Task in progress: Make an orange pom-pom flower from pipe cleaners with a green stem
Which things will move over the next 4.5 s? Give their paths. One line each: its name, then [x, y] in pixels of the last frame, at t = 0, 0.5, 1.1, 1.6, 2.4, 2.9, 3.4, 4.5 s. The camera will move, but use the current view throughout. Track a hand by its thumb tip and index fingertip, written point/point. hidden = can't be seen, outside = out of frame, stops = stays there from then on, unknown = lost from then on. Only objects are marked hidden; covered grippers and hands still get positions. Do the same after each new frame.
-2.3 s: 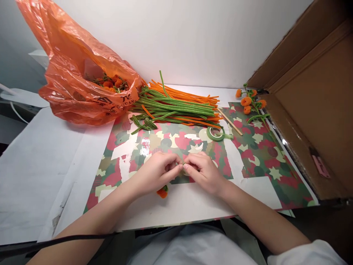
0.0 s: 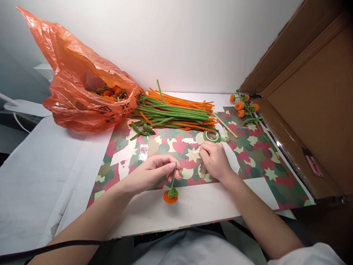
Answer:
orange pom-pom flower with green stem: [171, 194] [166, 194] [185, 176] [185, 162] [182, 169] [182, 166] [185, 164] [183, 163]
left hand: [178, 165]/[178, 172] [174, 161]/[173, 168] [181, 158]/[179, 161] [181, 172]/[182, 152] [185, 173]/[188, 163] [183, 174]/[185, 157] [178, 169]/[184, 167] [179, 160]/[185, 157]
right hand: [202, 149]/[204, 160] [197, 148]/[193, 139] [183, 168]/[177, 170] [182, 163]/[187, 172] [185, 165]/[187, 175] [183, 165]/[187, 173] [181, 167]/[189, 175] [180, 168]/[185, 180]

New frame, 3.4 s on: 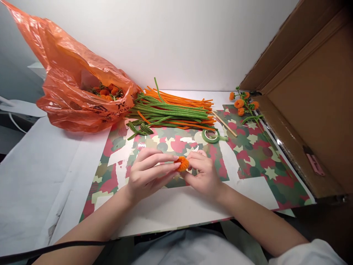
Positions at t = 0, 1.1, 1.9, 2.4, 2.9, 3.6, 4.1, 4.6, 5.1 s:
left hand: [176, 169]/[182, 168] [177, 160]/[183, 157] [178, 161]/[181, 161] [180, 163]/[181, 156] [179, 164]/[178, 164] [181, 166]/[178, 165] [181, 165]/[179, 166] [180, 164]/[180, 165] [176, 161]/[176, 163]
right hand: [179, 167]/[187, 175] [177, 168]/[183, 180] [182, 162]/[189, 172] [181, 166]/[183, 161] [184, 168]/[184, 165] [184, 170]/[185, 167] [186, 170]/[186, 168] [188, 169]/[185, 168] [184, 169]/[187, 164]

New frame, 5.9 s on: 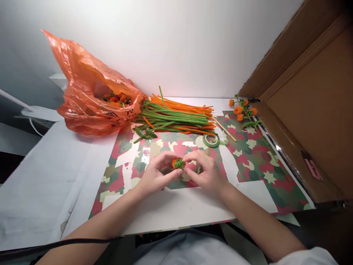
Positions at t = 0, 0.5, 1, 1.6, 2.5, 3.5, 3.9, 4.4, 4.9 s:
left hand: [181, 169]/[179, 159] [180, 162]/[178, 154] [178, 164]/[181, 155] [178, 165]/[182, 156] [182, 166]/[182, 154] [180, 164]/[182, 156] stops
right hand: [187, 167]/[184, 164] [183, 167]/[181, 163] [183, 160]/[185, 162] [183, 163]/[187, 170] [186, 161]/[181, 162] [185, 161]/[186, 165] [184, 162]/[185, 165] [187, 161]/[187, 165] [187, 159]/[185, 161]

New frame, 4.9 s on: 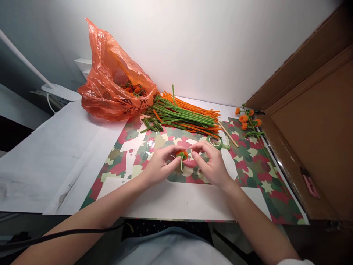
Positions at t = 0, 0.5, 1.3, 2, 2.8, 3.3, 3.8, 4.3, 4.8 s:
left hand: [182, 157]/[187, 152] [182, 159]/[184, 155] [183, 157]/[186, 160] [182, 156]/[186, 159] [182, 157]/[186, 156] [182, 159]/[186, 160] [182, 153]/[190, 156] [184, 154]/[186, 162] [184, 158]/[189, 160]
right hand: [191, 153]/[188, 155] [189, 157]/[184, 158] [186, 164]/[186, 165] [187, 161]/[186, 166] [187, 161]/[191, 169] [188, 162]/[193, 171] [188, 159]/[189, 168] [186, 161]/[188, 163] [188, 162]/[193, 172]

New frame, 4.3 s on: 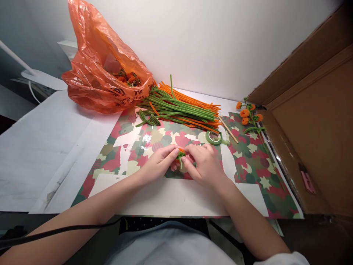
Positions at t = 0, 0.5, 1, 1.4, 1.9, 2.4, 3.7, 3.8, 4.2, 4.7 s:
left hand: [182, 150]/[184, 158] [182, 154]/[187, 156] [181, 152]/[189, 149] [180, 150]/[180, 153] [185, 163]/[185, 152] [185, 161]/[186, 149] [180, 164]/[186, 159] [180, 164]/[186, 159] [182, 163]/[187, 154] [185, 156]/[183, 151]
right hand: [184, 157]/[186, 160] [187, 158]/[191, 168] [189, 155]/[189, 160] [184, 157]/[181, 157] [185, 156]/[184, 159] [188, 157]/[185, 157] [189, 158]/[187, 163] [189, 158]/[187, 162] [190, 157]/[187, 159] [189, 159]/[186, 162]

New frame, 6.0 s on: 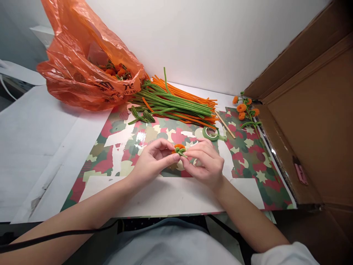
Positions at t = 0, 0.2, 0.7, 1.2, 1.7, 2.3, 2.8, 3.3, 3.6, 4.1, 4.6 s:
left hand: [181, 155]/[172, 152] [180, 152]/[174, 149] [184, 160]/[175, 152] [179, 158]/[176, 151] [176, 154]/[177, 159] [172, 155]/[169, 166] [175, 156]/[169, 168] [176, 151]/[176, 147] [179, 148]/[177, 145] [181, 153]/[176, 150] [181, 155]/[178, 155]
right hand: [185, 156]/[185, 159] [189, 152]/[186, 151] [185, 155]/[182, 157] [187, 154]/[183, 156] [187, 151]/[184, 153] [184, 153]/[182, 156] [184, 151]/[182, 155] [183, 151]/[180, 154] [186, 150]/[187, 153] [184, 152]/[188, 162] [182, 155]/[186, 163]

